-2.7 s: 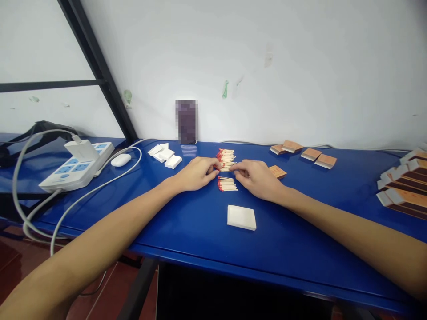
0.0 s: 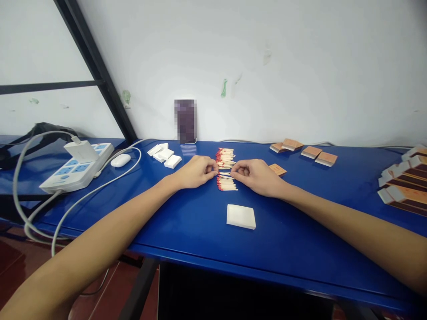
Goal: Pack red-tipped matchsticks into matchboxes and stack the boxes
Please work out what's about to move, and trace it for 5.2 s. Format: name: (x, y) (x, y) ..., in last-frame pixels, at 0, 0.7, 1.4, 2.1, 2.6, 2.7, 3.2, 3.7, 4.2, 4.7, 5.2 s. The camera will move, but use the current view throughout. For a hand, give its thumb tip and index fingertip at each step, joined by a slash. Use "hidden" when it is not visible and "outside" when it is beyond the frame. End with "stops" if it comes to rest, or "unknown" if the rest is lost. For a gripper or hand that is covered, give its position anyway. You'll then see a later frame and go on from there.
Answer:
left hand: (216, 172)/(216, 176) (214, 170)/(217, 172) (216, 173)/(218, 177) (214, 175)/(219, 177) (215, 172)/(221, 169) (215, 173)/(221, 168) (215, 173)/(220, 173) (214, 172)/(223, 172) (213, 170)/(222, 171) stops
right hand: (233, 174)/(234, 179) (232, 175)/(233, 180) (235, 171)/(224, 174) (237, 170)/(226, 172) (233, 171)/(230, 172) (233, 171)/(231, 173) (232, 172)/(230, 173) (231, 173)/(232, 177) (233, 172)/(231, 175) (237, 171)/(227, 171) (237, 172)/(227, 172)

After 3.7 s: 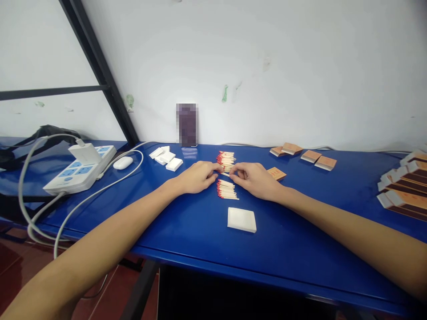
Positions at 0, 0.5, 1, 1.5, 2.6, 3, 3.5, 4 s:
left hand: (216, 175)/(224, 175) (215, 173)/(223, 174) (216, 176)/(223, 177) (215, 176)/(220, 176) (219, 179)/(218, 182) (215, 173)/(217, 176) (214, 173)/(220, 176) (214, 173)/(216, 173)

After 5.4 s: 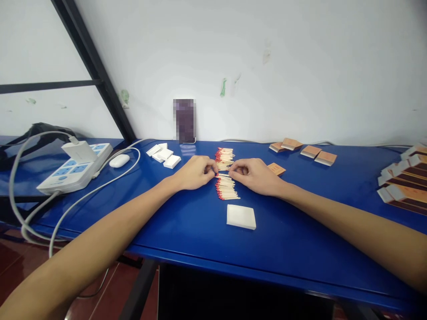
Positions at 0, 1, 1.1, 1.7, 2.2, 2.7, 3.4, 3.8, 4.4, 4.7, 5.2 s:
right hand: (231, 172)/(231, 177) (234, 169)/(230, 170) (234, 168)/(231, 171) (236, 171)/(233, 174) (238, 172)/(234, 173) (230, 169)/(229, 174) (230, 170)/(228, 173) (229, 172)/(230, 175) (230, 169)/(226, 171) stops

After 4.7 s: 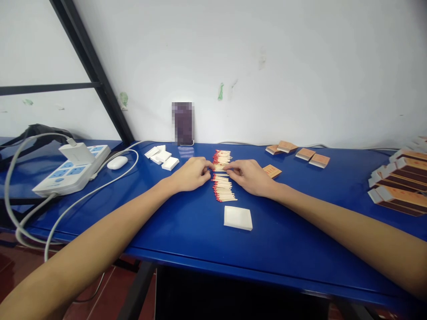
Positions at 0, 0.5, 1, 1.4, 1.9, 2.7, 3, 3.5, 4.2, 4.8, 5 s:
left hand: (207, 172)/(215, 171) (207, 172)/(215, 172) (208, 173)/(215, 172) (207, 173)/(215, 171) (207, 173)/(213, 173) (207, 173)/(218, 171) (208, 174)/(216, 175) (226, 194)/(219, 181) (221, 188)/(213, 190) (221, 186)/(220, 186) (220, 186)/(220, 187)
right hand: (227, 170)/(222, 173) (228, 170)/(222, 171) (228, 170)/(221, 172) (229, 171)/(221, 173) (229, 172)/(221, 174) (232, 170)/(222, 172) (230, 172)/(223, 175) (231, 203)/(218, 178) (222, 187)/(221, 179) (222, 187)/(221, 182) (223, 187)/(220, 183)

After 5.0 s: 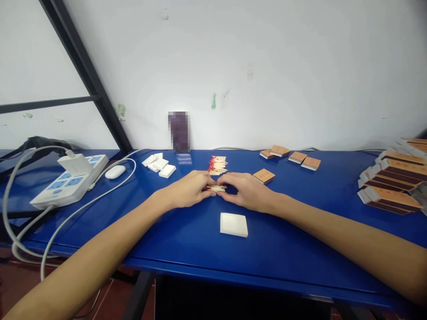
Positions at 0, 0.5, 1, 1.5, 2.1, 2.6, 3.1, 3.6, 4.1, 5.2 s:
bunch of red-tipped matchsticks: (215, 188) (215, 188) (216, 188) (216, 188) (218, 188) (239, 218) (240, 223) stops
left hand: (216, 192)/(216, 193) (217, 192)/(216, 192) (216, 190)/(216, 192) (214, 191)/(216, 192) (216, 191)/(217, 189) (236, 227)/(238, 222) (231, 236)/(237, 215) (230, 236)/(233, 219) (232, 237)/(227, 222) (237, 229)/(232, 225)
right hand: (219, 193)/(217, 189) (218, 192)/(217, 192) (218, 190)/(218, 192) (221, 190)/(219, 192) (222, 189)/(221, 192) (245, 222)/(244, 226) (247, 224)/(242, 225) (248, 226)/(242, 231) (249, 228)/(242, 230) (248, 220)/(242, 220)

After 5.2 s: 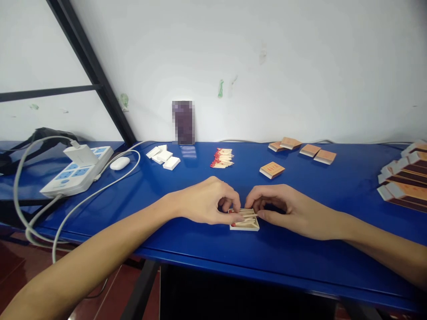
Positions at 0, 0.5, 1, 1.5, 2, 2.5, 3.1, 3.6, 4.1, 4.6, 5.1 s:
left hand: (243, 222)/(237, 218) (238, 215)/(238, 217) (243, 226)/(238, 215) (242, 222)/(239, 216) (245, 225)/(242, 217) (246, 231)/(241, 217) (241, 231)/(233, 214) (241, 230)/(233, 213) (241, 229)/(229, 214) (212, 180)/(211, 178) (212, 187)/(212, 189)
right hand: (255, 214)/(248, 214) (251, 208)/(247, 212) (250, 224)/(249, 218) (253, 231)/(250, 220) (250, 219)/(249, 218) (250, 220)/(250, 225) (249, 211)/(248, 219) (256, 221)/(237, 220) (261, 226)/(237, 220) (237, 196)/(233, 191) (220, 188)/(221, 190)

